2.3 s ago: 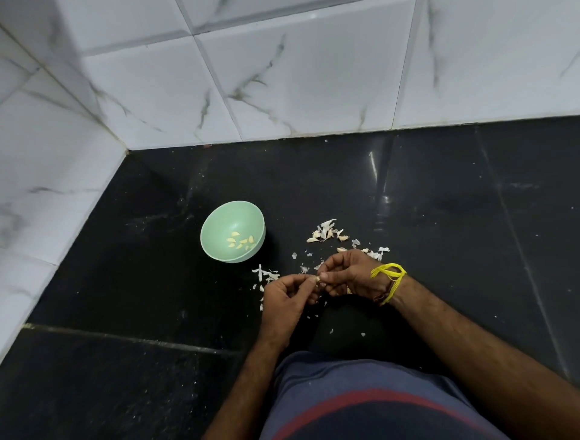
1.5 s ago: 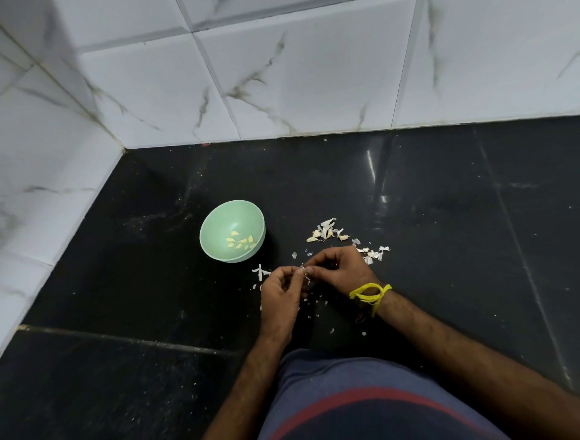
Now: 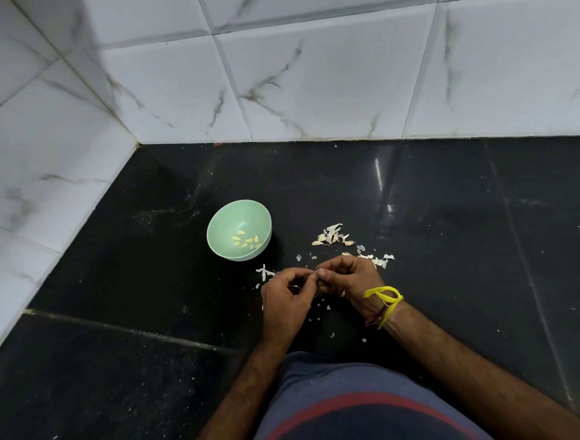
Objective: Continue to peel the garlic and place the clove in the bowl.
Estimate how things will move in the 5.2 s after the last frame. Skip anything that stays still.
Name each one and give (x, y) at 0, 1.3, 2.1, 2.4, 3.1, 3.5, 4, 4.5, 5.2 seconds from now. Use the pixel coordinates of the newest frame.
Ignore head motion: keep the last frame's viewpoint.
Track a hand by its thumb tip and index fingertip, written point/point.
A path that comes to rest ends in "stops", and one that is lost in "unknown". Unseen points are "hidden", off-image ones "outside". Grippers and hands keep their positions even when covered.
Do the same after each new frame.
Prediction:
small garlic clove: (315, 273) (315, 280) (314, 280) (314, 279) (311, 281) (313, 283) (309, 283) (312, 288) (312, 289)
left hand: (312, 277)/(315, 274) (310, 286)/(312, 285) (312, 285)/(314, 283) (313, 284)/(313, 282) (311, 287)/(313, 287) (309, 287)/(311, 285) (311, 290)/(316, 290) (309, 292)/(313, 289) (307, 293)/(311, 293)
right hand: (319, 275)/(318, 271) (317, 283)/(314, 276) (317, 285)/(314, 275) (317, 288)/(313, 275) (312, 285)/(312, 277) (315, 287)/(314, 277) (314, 287)/(308, 280) (314, 289)/(312, 282) (314, 292)/(313, 284)

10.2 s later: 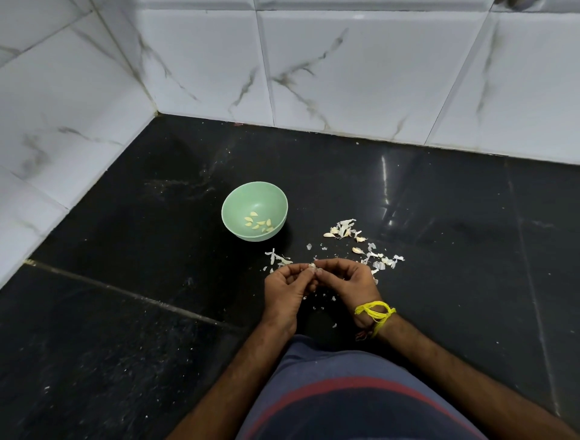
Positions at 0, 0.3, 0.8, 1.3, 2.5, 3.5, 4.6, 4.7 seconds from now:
small garlic clove: (313, 267) (317, 268) (321, 262) (320, 247) (248, 213) stops
left hand: (314, 273)/(312, 271) (312, 270)/(310, 268) (318, 264)/(317, 262) (288, 262)/(289, 266) (284, 271)/(286, 270) (299, 261)/(299, 259) (302, 278)/(300, 269) (301, 279)/(300, 270)
right hand: (315, 273)/(314, 265) (318, 273)/(320, 266) (323, 268)/(325, 261) (326, 248)/(319, 243) (315, 247)/(308, 245) (330, 230)/(331, 228) (328, 278)/(323, 277) (328, 275)/(325, 277)

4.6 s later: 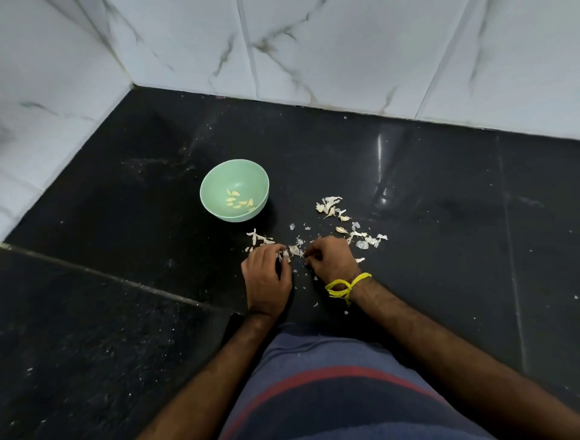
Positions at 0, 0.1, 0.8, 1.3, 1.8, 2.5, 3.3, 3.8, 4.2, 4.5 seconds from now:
small garlic clove: hidden hidden hidden (303, 255) (310, 260) (313, 259) (297, 246) (306, 237) (304, 246) (308, 251)
left hand: (284, 259)/(282, 250) (283, 260)/(282, 250) (277, 264)/(284, 250) (288, 260)/(291, 248) (306, 262)/(308, 255) (307, 260)/(309, 261) (290, 248)/(290, 253) (300, 242)/(301, 241) (301, 250)/(306, 247) (304, 254)/(313, 252)
right hand: (310, 258)/(305, 257) (310, 256)/(307, 257) (310, 266)/(308, 248) (309, 258)/(310, 259) (313, 259)/(316, 256) (313, 255)/(308, 252) (301, 243)/(300, 240) (309, 236)/(308, 235) (307, 244)/(306, 243) (307, 247)/(304, 247)

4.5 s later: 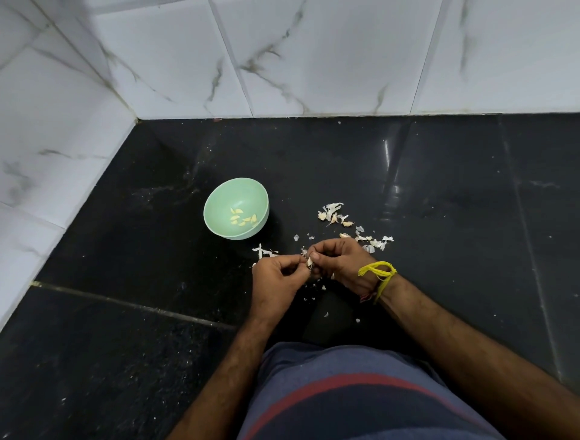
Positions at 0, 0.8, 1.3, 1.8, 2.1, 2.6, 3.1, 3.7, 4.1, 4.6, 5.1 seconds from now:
small garlic clove: (309, 262) (303, 260) (307, 258) (305, 261) (305, 264) (303, 265) (298, 264) (310, 250) (303, 254) (301, 253) (300, 244)
left hand: (306, 265)/(315, 262) (300, 267)/(304, 262) (289, 263)/(293, 261) (301, 261)/(292, 254) (301, 264)/(290, 252) (302, 266)/(290, 255) (295, 266)/(286, 253) (304, 254)/(307, 252) (301, 257)/(300, 255) (298, 256)/(297, 256) (296, 250)/(296, 250)
right hand: (310, 258)/(306, 258) (303, 267)/(303, 255) (310, 262)/(310, 252) (303, 266)/(306, 258) (308, 272)/(309, 259) (308, 270)/(305, 263) (303, 265)/(298, 262) (311, 254)/(307, 247) (306, 254)/(303, 251) (304, 252)/(303, 252) (305, 239)/(302, 246)

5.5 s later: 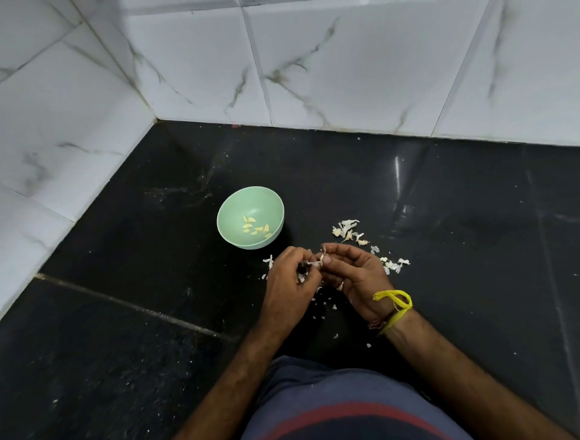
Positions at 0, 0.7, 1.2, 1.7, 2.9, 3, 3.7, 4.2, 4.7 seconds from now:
small garlic clove: (321, 260) (322, 257) (319, 261) (324, 257) (322, 265) (320, 268) (312, 251) (310, 244) (316, 250)
left hand: (315, 264)/(315, 266) (317, 258)/(316, 253) (320, 262)/(318, 263) (318, 260)/(318, 260) (315, 272)/(307, 261) (315, 273)/(306, 261) (310, 256)/(309, 240) (307, 246)/(306, 236) (310, 251)/(306, 223)
right hand: (324, 262)/(320, 250) (324, 264)/(323, 252) (322, 265)/(319, 256) (326, 263)/(328, 248) (322, 273)/(322, 259) (319, 276)/(320, 263) (311, 260)/(315, 253) (308, 250)/(308, 243) (315, 256)/(314, 250)

